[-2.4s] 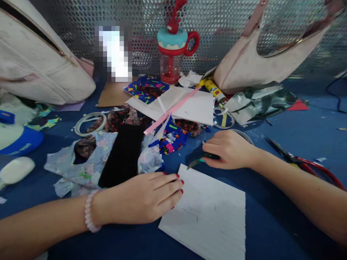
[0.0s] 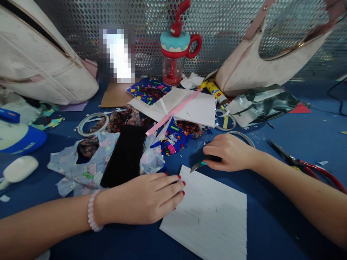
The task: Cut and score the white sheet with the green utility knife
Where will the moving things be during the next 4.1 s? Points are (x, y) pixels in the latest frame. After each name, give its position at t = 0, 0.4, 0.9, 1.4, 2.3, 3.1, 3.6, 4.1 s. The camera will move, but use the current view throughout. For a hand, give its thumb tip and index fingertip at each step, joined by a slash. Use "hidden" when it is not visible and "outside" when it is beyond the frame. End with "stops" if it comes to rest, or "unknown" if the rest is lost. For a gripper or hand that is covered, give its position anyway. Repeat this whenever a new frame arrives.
left hand: (173, 204)/(183, 196) (173, 203)/(182, 196) (173, 204)/(183, 196) (173, 203)/(183, 196) (172, 204)/(183, 196) (173, 247)/(186, 204) (122, 80)/(120, 62) (126, 79)/(123, 61)

